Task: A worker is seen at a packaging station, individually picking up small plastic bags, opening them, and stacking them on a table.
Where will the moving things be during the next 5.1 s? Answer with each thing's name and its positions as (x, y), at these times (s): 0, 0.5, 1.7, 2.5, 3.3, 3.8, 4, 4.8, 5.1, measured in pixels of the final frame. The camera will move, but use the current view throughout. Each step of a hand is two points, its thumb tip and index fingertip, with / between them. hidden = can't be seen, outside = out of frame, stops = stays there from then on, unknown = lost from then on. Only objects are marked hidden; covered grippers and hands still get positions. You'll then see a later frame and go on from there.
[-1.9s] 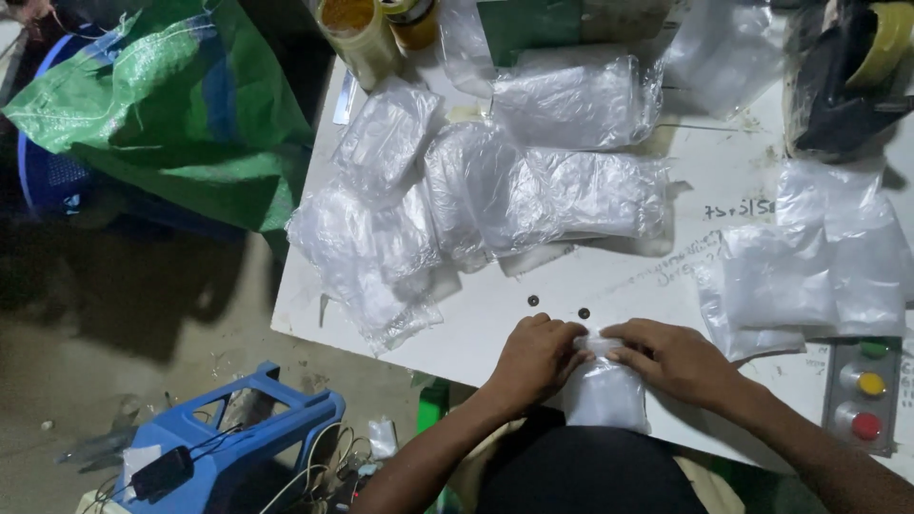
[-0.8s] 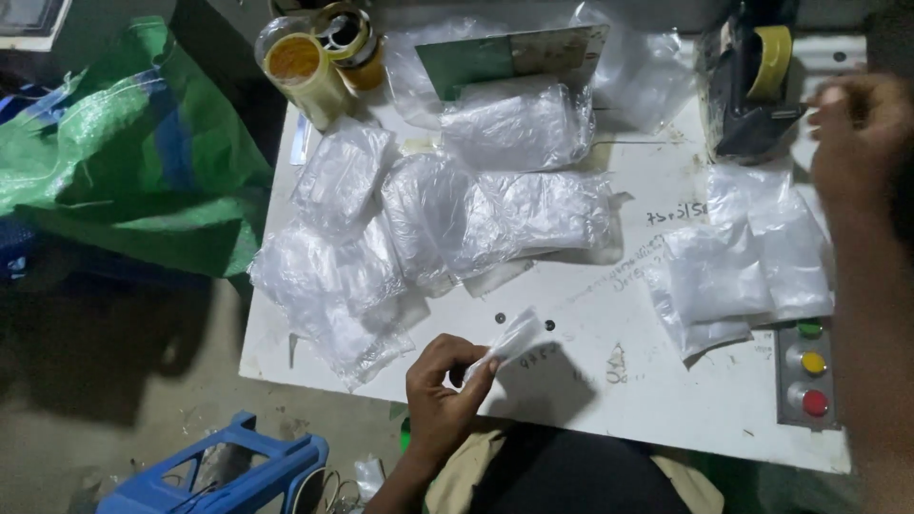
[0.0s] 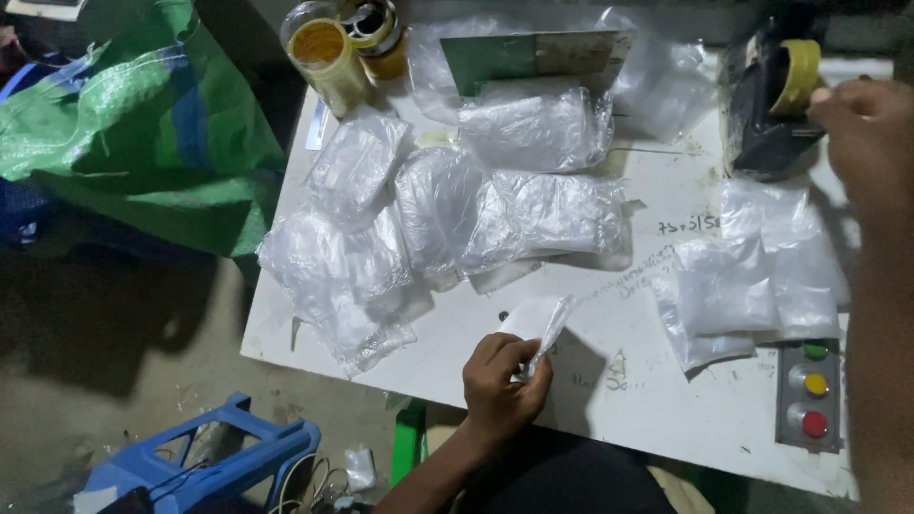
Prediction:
clear packet of white plastic bags: (537, 328) (552, 309) (697, 264) stops
clear packet of white plastic bags: (553, 214) (553, 214) (571, 358) (587, 391) (569, 358) (544, 322) (549, 314) (645, 356) (699, 336)
left hand: (540, 350)/(536, 344) (577, 339)/(574, 349) (533, 311)/(540, 312) (566, 362)/(558, 352) (558, 351)/(552, 350) (546, 347)/(547, 341) (557, 341)/(558, 334) (613, 312)/(621, 305) (683, 309)/(637, 313)
right hand: (809, 96)/(812, 127) (633, 303)/(634, 316) (575, 371)/(579, 348) (584, 360)/(585, 351) (703, 264)/(691, 258) (820, 100)/(811, 125) (796, 160)/(813, 188) (648, 351)/(662, 328) (809, 247)/(862, 217)

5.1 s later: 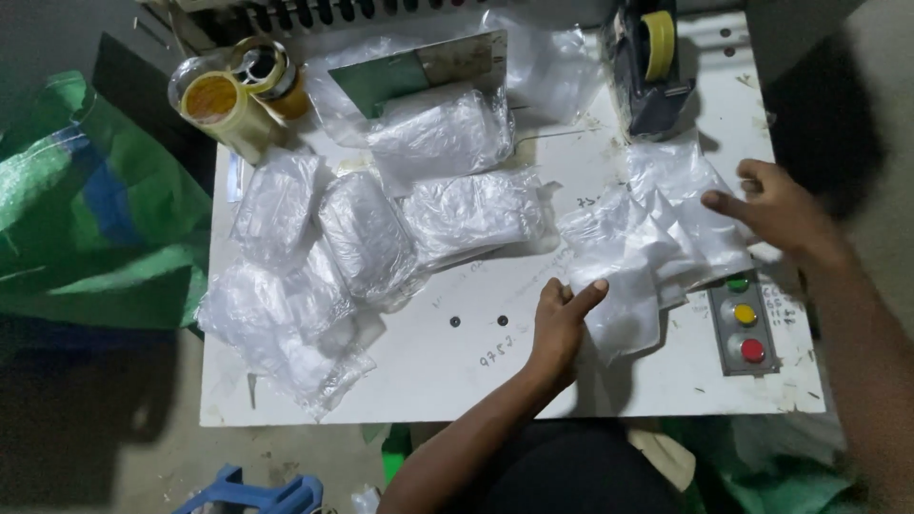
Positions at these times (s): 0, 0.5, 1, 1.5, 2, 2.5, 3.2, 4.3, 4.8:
clear packet of white plastic bags: (618, 308) (598, 314) hidden hidden hidden hidden hidden hidden hidden
bunch of folded white plastic packets: (664, 221) (617, 261) (565, 362) (553, 376) (564, 407) (544, 363) (554, 358) outside hidden
left hand: (601, 286)/(566, 298) (608, 301)/(576, 263) (555, 409)/(518, 308) (549, 415)/(514, 326) (538, 417)/(537, 386) (533, 404)/(498, 348) (550, 373)/(501, 299) (613, 371)/(609, 349) (476, 257)/(473, 243)
right hand: (696, 205)/(739, 168) (628, 281)/(645, 244) (594, 414)/(600, 313) (586, 443)/(574, 339) (558, 328)/(600, 268) (608, 379)/(565, 317) (574, 402)/(573, 306) outside (808, 332)/(809, 324)

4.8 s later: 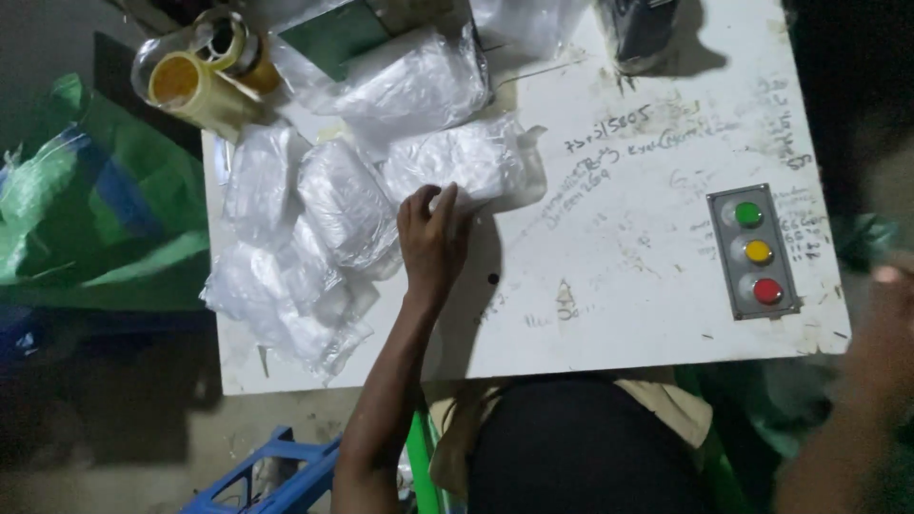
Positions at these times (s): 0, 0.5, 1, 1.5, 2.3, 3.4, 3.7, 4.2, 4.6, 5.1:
clear packet of white plastic bags: (460, 164) (522, 293) (504, 268) (503, 294) (527, 330) (438, 277) (456, 271) (541, 285) (595, 210) (600, 211)
clear packet of white plastic bags: hidden (455, 173) (455, 173) (455, 173) (455, 173) (455, 173) (455, 173) (455, 173) (497, 173) (517, 306)
left hand: (460, 210)/(455, 196) (482, 303)/(473, 277) (549, 294)/(526, 249) (474, 269)/(469, 255) (500, 302)/(494, 291) (449, 304)/(441, 288) (479, 289)/(483, 287) (490, 260)/(497, 248) (451, 205)/(456, 201) (483, 297)/(468, 268)
right hand: (835, 260)/(838, 251) (529, 304)/(543, 252) (445, 313)/(445, 261) (494, 275)/(492, 259) (519, 309)/(529, 303) (672, 46)/(678, 56) (538, 217)/(539, 238) (546, 277)/(547, 260) (578, 242)/(584, 198) (523, 291)/(522, 274)

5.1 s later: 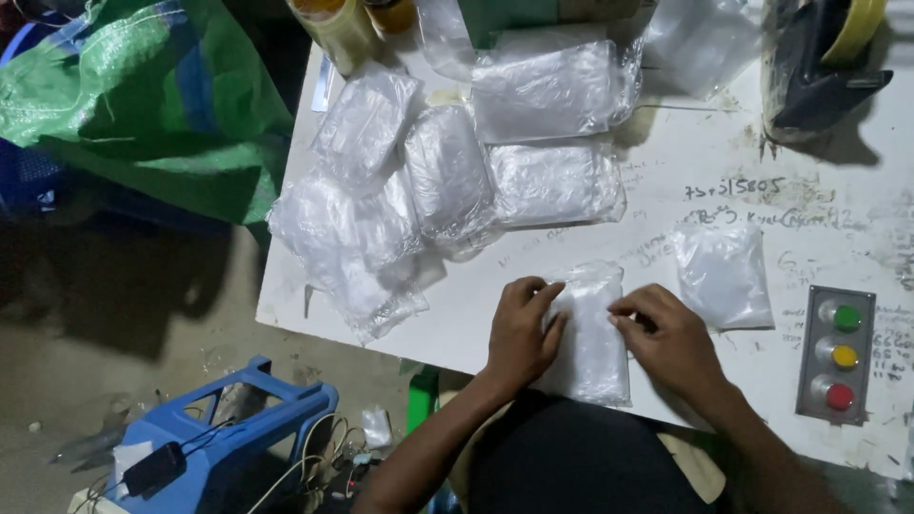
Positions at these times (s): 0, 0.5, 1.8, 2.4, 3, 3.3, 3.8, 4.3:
clear packet of white plastic bags: (588, 333) (592, 369) (549, 286) (634, 333) (744, 264) stops
clear packet of white plastic bags: (554, 183) (554, 183) (554, 183) (554, 183) (610, 323) (584, 339) (582, 360) (568, 340)
left hand: (564, 315)/(559, 282) (580, 335)/(575, 325) (568, 315)/(561, 305) (618, 299)/(622, 300) (568, 282)/(580, 274) (563, 309)/(557, 280) (574, 333)/(561, 327) (560, 321)/(557, 319)
right hand: (608, 322)/(611, 305) (596, 337)/(602, 332) (811, 150)/(796, 151) (641, 331)/(642, 296) (609, 327)/(625, 322) (607, 318)/(608, 297) (591, 333)/(599, 331) (701, 250)/(690, 244)

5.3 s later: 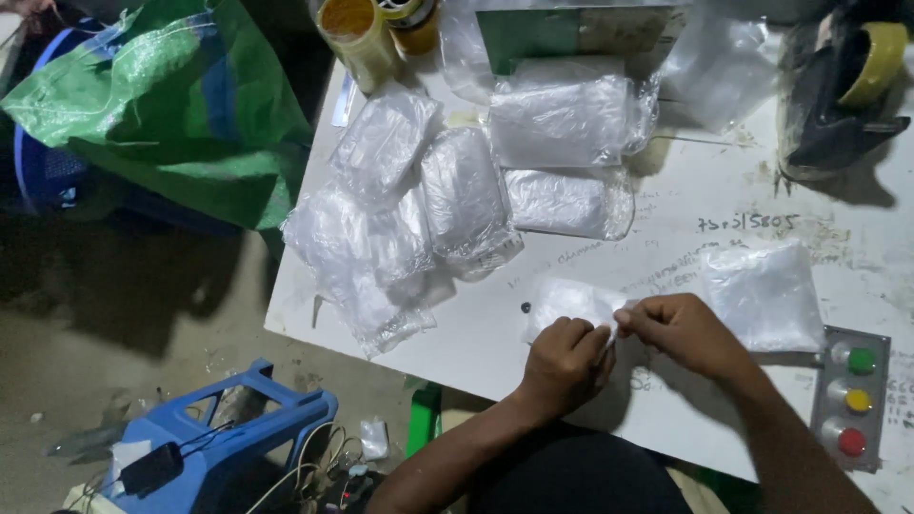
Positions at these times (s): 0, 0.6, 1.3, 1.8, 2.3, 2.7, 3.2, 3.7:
clear packet of white plastic bags: (574, 310) (748, 294) (743, 284) stops
clear packet of white plastic bags: (467, 197) (467, 197) (596, 357) (612, 378) (619, 400) (618, 387) (583, 332) (601, 314)
left hand: (606, 336)/(602, 333) (451, 255)/(458, 234) (573, 307)/(568, 292) (591, 338)/(595, 326) (604, 355)/(596, 353) (606, 368)/(598, 366) (581, 358)/(578, 342) (627, 349)/(626, 343)
right hand: (627, 306)/(629, 331) (762, 309)/(807, 274) (617, 371)/(635, 338) (617, 344)/(604, 317) (623, 361)/(634, 361) (676, 345)/(671, 348) outside/(899, 104) (673, 319)/(669, 335)

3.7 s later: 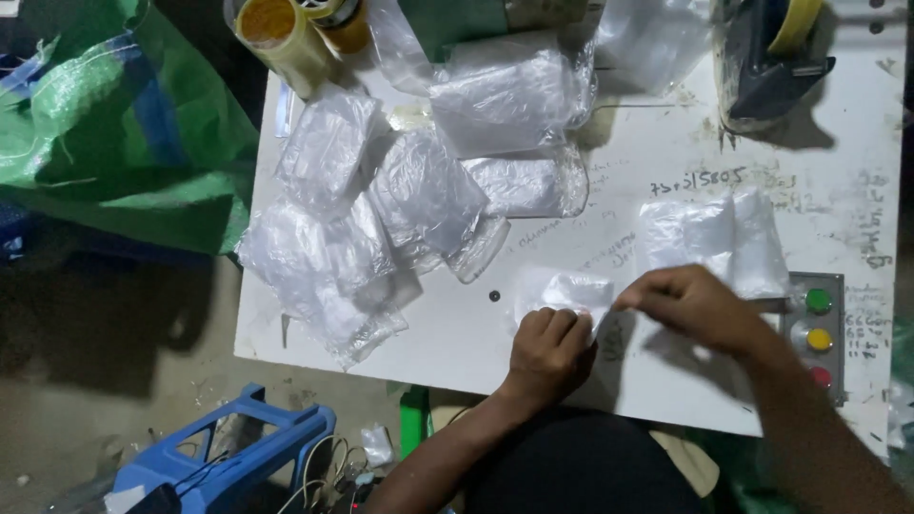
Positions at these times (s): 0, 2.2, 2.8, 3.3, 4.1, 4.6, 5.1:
clear packet of white plastic bags: (428, 194) (428, 194) (560, 342) (534, 393) (580, 348) (579, 360) (500, 280)
left hand: (588, 329)/(588, 322) (444, 250)/(448, 240) (532, 275)/(529, 249) (622, 202)/(635, 152) (563, 314)/(561, 315) (576, 339)/(566, 329) (514, 308)/(509, 301)

